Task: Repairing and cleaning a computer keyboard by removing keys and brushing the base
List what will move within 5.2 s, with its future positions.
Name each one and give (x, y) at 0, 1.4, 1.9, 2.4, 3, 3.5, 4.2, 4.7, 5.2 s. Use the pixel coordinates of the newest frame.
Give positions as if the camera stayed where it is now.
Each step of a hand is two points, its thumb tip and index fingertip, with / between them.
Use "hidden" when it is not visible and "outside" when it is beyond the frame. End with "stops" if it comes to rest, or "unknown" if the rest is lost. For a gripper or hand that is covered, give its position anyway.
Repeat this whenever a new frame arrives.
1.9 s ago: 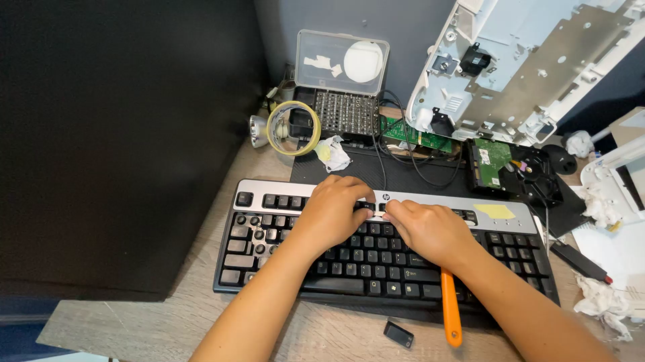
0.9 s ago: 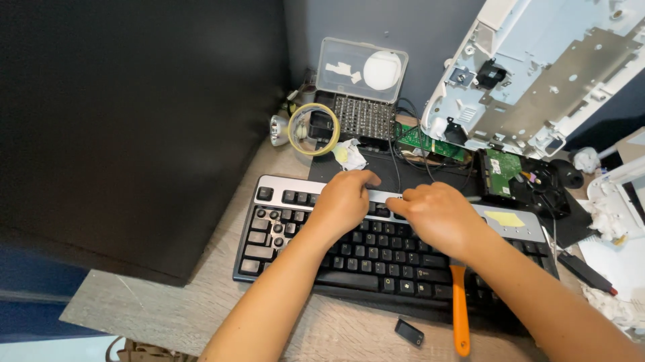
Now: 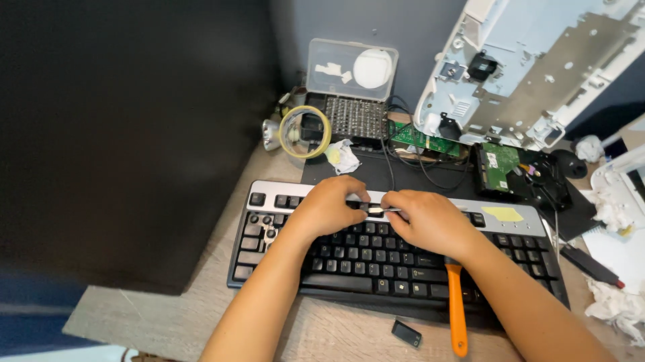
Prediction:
orange-handled brush: (455, 285) (455, 285) (455, 285) (455, 285) (455, 285) (455, 285) (455, 285) (452, 270) (509, 255)
thin metal pry tool: (398, 210) (421, 211) hidden hidden hidden hidden hidden (445, 261) hidden
black keycap: (363, 207) (362, 206) (364, 207) (364, 207) (364, 206) (363, 276) (358, 276) (369, 277) (392, 243)
left hand: (362, 211)/(368, 199) (362, 211)/(366, 203) (363, 210)/(367, 202) (364, 211)/(367, 202) (362, 210)/(367, 201) (363, 199)/(367, 197) (363, 301)/(360, 265) (370, 293)/(358, 269) (397, 261)/(401, 239)
right hand: (391, 217)/(384, 207) (391, 217)/(391, 219) (392, 217)/(386, 215) (391, 218)/(387, 216) (389, 217)/(387, 216) (391, 206)/(391, 204) (474, 260)/(436, 253) (464, 269)/(452, 265) (471, 233)/(478, 223)

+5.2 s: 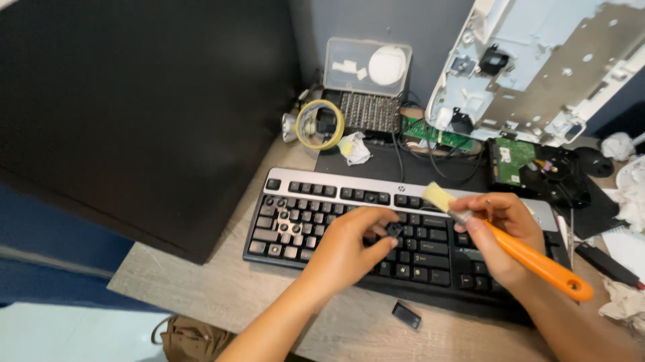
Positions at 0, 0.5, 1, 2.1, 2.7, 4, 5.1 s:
orange-handled brush: (501, 239) (473, 246) (466, 244) (470, 250) (460, 252) (461, 260) (461, 247)
black keycap: (394, 229) (407, 200) (405, 206) (404, 204) (405, 206) (406, 207) (398, 197)
left hand: (393, 241)/(398, 221) (407, 210)/(407, 190) (404, 210)/(409, 193) (404, 209)/(409, 193) (401, 207)/(410, 193) (407, 215)/(409, 198) (396, 200)/(401, 181)
right hand: (468, 219)/(475, 210) (446, 237)/(445, 226) (445, 240)/(444, 228) (451, 243)/(453, 233) (441, 241)/(440, 230) (441, 254)/(443, 242) (445, 238)/(448, 230)

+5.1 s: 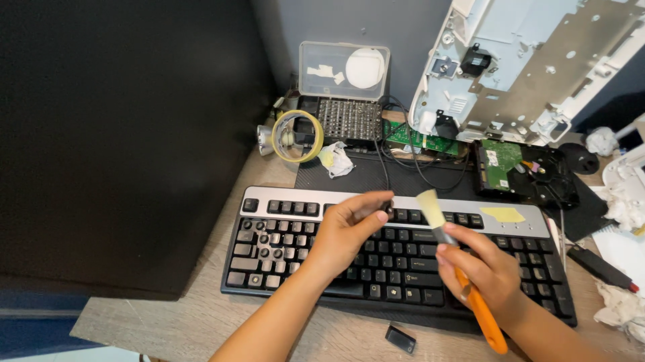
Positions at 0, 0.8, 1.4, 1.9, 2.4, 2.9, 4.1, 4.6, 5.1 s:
orange-handled brush: (459, 269) (446, 251) (446, 251) (445, 251) (445, 251) (445, 251) (448, 255) stops
black keycap: (388, 209) (359, 211) (360, 213) (359, 213) (360, 212) (360, 213) (358, 212) (357, 203) (359, 213)
left hand: (387, 216)/(391, 195) (357, 218)/(359, 209) (349, 216)/(361, 209) (356, 218)/(363, 211) (348, 218)/(364, 209) (350, 219)/(363, 211) (352, 218)/(360, 211) (352, 208)/(358, 201) (353, 218)/(359, 217)
right hand: (440, 254)/(443, 248) (436, 239)/(427, 230) (438, 241)/(426, 230) (436, 240)/(426, 230) (435, 240)/(425, 230) (434, 240)/(426, 230) (436, 244)/(427, 234) stops

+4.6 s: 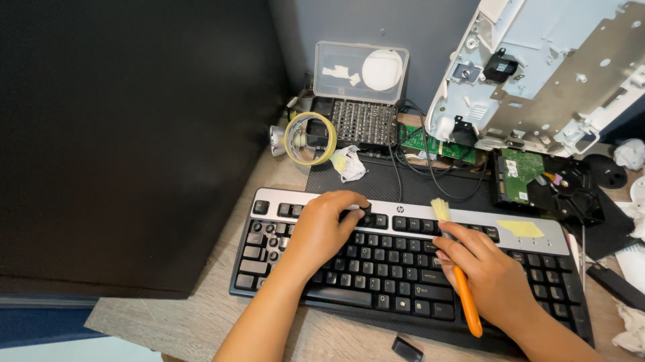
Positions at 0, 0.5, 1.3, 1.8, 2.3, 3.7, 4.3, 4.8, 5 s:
orange-handled brush: (458, 267) (459, 268) (461, 270) (458, 268) (458, 267) (459, 266) (460, 266) (442, 272) (442, 272)
thin metal pry tool: hidden hidden hidden hidden hidden hidden hidden (449, 247) (396, 221)
black keycap: (365, 209) (366, 220) hidden hidden hidden (367, 218) stops
left hand: (359, 214)/(366, 207) (360, 224)/(366, 223) (356, 231)/(364, 228) (360, 240)/(367, 234) (363, 227)/(368, 225) (367, 221)/(364, 199) (366, 221)/(365, 198) (353, 220)/(360, 199) (353, 227)/(360, 211)
right hand: (445, 256)/(437, 245) (447, 257)/(438, 244) (448, 260)/(439, 244) (445, 255)/(438, 241) (444, 255)/(437, 241) (446, 255)/(438, 244) (449, 256)/(438, 244) (442, 255)/(428, 230) (405, 226)/(396, 221)

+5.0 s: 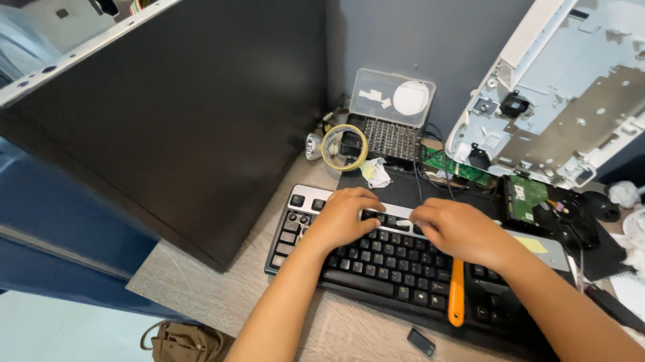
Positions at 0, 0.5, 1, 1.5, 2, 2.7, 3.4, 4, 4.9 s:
thin metal pry tool: (415, 223) (419, 216) (422, 210) (401, 221) hidden hidden (432, 224) stops
right hand: (424, 228)/(415, 224) (406, 216)/(410, 219) (396, 216)/(400, 219) (402, 223)/(395, 218) (407, 226)/(398, 222) (408, 228)/(394, 220) (407, 228)/(400, 226) stops

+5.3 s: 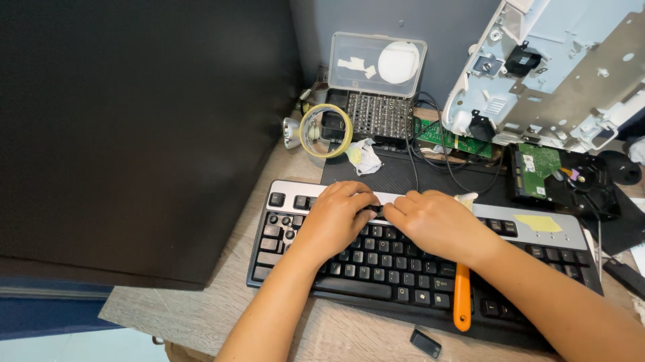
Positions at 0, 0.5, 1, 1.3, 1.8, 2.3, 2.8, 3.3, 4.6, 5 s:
orange-handled brush: (463, 265) (463, 265) (463, 265) (463, 265) (463, 265) (457, 264) (418, 240) (411, 248) (458, 280) (469, 279)
thin metal pry tool: (428, 204) hidden hidden hidden hidden hidden hidden (451, 239) hidden hidden
black keycap: (375, 209) (373, 208) (373, 208) (373, 208) (370, 204) (366, 192) (367, 194) (369, 197) (381, 210) (383, 211)
left hand: (372, 213)/(376, 205) (372, 213)/(376, 205) (371, 212)/(376, 205) (372, 213)/(377, 205) (371, 204)/(374, 203) (358, 190)/(369, 188) (360, 193)/(373, 181) (363, 198)/(374, 186) (377, 216)/(386, 201) (379, 222)/(382, 206)
right hand: (400, 217)/(401, 218) (402, 218)/(394, 213) (400, 219)/(395, 213) (399, 219)/(394, 213) (394, 198)/(391, 192) (468, 235)/(439, 231) (466, 232)/(437, 219) (427, 247)/(418, 241) (429, 265)/(420, 261) (437, 264)/(427, 253)

